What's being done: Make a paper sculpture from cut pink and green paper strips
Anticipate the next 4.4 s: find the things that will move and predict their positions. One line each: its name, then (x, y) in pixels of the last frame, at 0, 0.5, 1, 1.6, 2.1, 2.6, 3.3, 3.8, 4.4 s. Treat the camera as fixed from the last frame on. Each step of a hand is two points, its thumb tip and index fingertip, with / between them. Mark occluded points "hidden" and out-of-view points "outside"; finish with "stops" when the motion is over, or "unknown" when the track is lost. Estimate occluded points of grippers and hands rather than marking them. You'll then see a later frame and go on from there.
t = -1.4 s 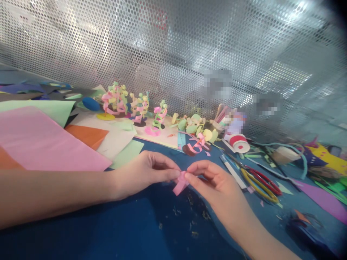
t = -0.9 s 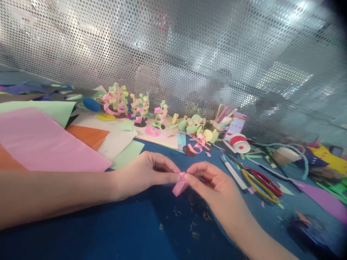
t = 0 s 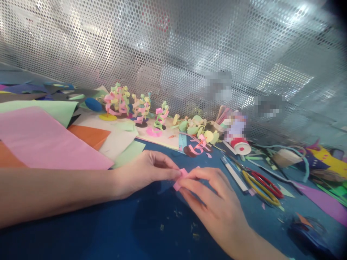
pink paper strip: (181, 178) (188, 185) (190, 185) (191, 183) (192, 182) (196, 181) (185, 170) (186, 173) (183, 179)
left hand: (183, 174)/(181, 176) (182, 178)/(184, 178) (183, 183)/(184, 182) (180, 184)/(184, 186) (185, 180)/(187, 183) (182, 174)/(180, 178) (182, 179)/(180, 183) (182, 180)/(183, 184) (184, 176)/(183, 188)
right hand: (188, 189)/(180, 183) (186, 182)/(189, 176) (184, 180)/(185, 183) (184, 178)/(184, 181) (186, 175)/(182, 179) (194, 173)/(205, 213) (188, 182)/(184, 179) (185, 181)/(184, 181) (188, 174)/(192, 165)

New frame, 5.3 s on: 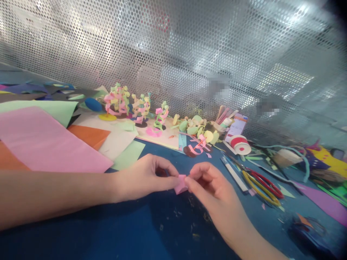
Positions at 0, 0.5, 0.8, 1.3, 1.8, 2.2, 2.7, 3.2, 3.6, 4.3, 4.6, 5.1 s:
pink paper strip: (181, 183) (181, 184) (179, 182) (186, 190) (189, 173) (195, 165) (193, 161) (189, 164) (180, 170) (183, 176) (182, 181) (181, 183)
left hand: (184, 182)/(180, 189) (184, 177)/(181, 188) (184, 174)/(181, 190) (183, 176)/(182, 184) (183, 181)/(184, 184) (183, 182)/(182, 185) (181, 180)/(181, 184) (177, 183)/(181, 187) (176, 182)/(181, 187) (179, 178)/(182, 184) (180, 178)/(182, 184) (184, 177)/(186, 182)
right hand: (187, 178)/(193, 179) (189, 177)/(189, 177) (186, 189)/(179, 188) (189, 188)/(187, 184) (185, 179)/(187, 179) (184, 178)/(187, 185) (191, 182)/(186, 182) (188, 182)/(183, 182) (186, 182)/(182, 181) (188, 181)/(186, 178) (187, 180)/(187, 173) (188, 174)/(189, 171)

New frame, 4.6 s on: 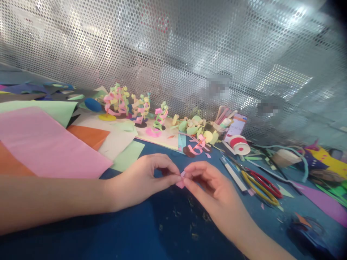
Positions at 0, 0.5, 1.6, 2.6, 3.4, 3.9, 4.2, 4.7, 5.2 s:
pink paper strip: (181, 181) (180, 183) (181, 166) (187, 166) (185, 170) (181, 176) (181, 179) (183, 180) (178, 183)
left hand: (180, 178)/(181, 183) (183, 177)/(185, 182) (182, 176)/(184, 179) (183, 182)/(184, 188) (179, 183)/(178, 191) (180, 183)/(183, 188) (180, 182)/(182, 185) (184, 177)/(185, 182) (181, 173)/(181, 177)
right hand: (186, 180)/(186, 173) (187, 174)/(188, 171) (187, 181)/(190, 177) (184, 177)/(186, 183) (189, 183)/(186, 183) (185, 181)/(183, 180) (185, 180)/(183, 182) (189, 172)/(192, 171) (188, 178)/(187, 174)

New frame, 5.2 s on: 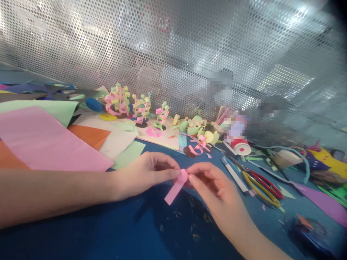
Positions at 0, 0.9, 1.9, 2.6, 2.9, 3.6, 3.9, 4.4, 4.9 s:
pink paper strip: (179, 183) (185, 177) (182, 173) (184, 172) (184, 182) (188, 180) (187, 176) (184, 177) (184, 176)
left hand: (182, 174)/(182, 177) (184, 179)/(187, 182) (182, 176)/(182, 179) (183, 181)/(182, 183) (178, 184)/(179, 184) (177, 182)/(181, 184) (182, 176)/(188, 176) (183, 180)/(186, 177) (186, 179)/(189, 172)
right hand: (190, 178)/(188, 175) (187, 179)/(191, 179) (185, 180)/(184, 181) (184, 180)/(183, 185) (185, 185)/(185, 180) (187, 183)/(187, 183) (191, 184)/(190, 182) (189, 178)/(188, 178) (188, 179)/(187, 175)

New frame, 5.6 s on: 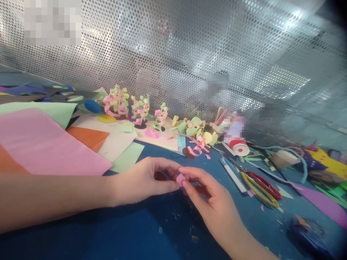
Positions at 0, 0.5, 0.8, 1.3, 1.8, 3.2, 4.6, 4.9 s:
left hand: (183, 184)/(191, 177) (182, 183)/(187, 175) (181, 180)/(184, 176) (183, 181)/(185, 177) (184, 187)/(185, 179) (183, 186)/(185, 180) (182, 183)/(180, 183) (182, 181)/(183, 183)
right hand: (185, 183)/(179, 172) (185, 179)/(184, 182) (187, 177)/(185, 179) (184, 179)/(187, 181) (184, 176)/(187, 178) (183, 178)/(185, 175) (180, 184)/(182, 188) (182, 181)/(186, 191)

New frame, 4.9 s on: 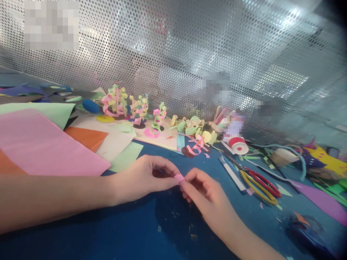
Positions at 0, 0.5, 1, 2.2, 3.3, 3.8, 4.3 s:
right hand: (180, 180)/(185, 190) (182, 180)/(180, 186) (184, 182)/(188, 179) (186, 180)/(183, 178) (182, 181)/(188, 176) (183, 178)/(182, 182) (182, 181)/(180, 185)

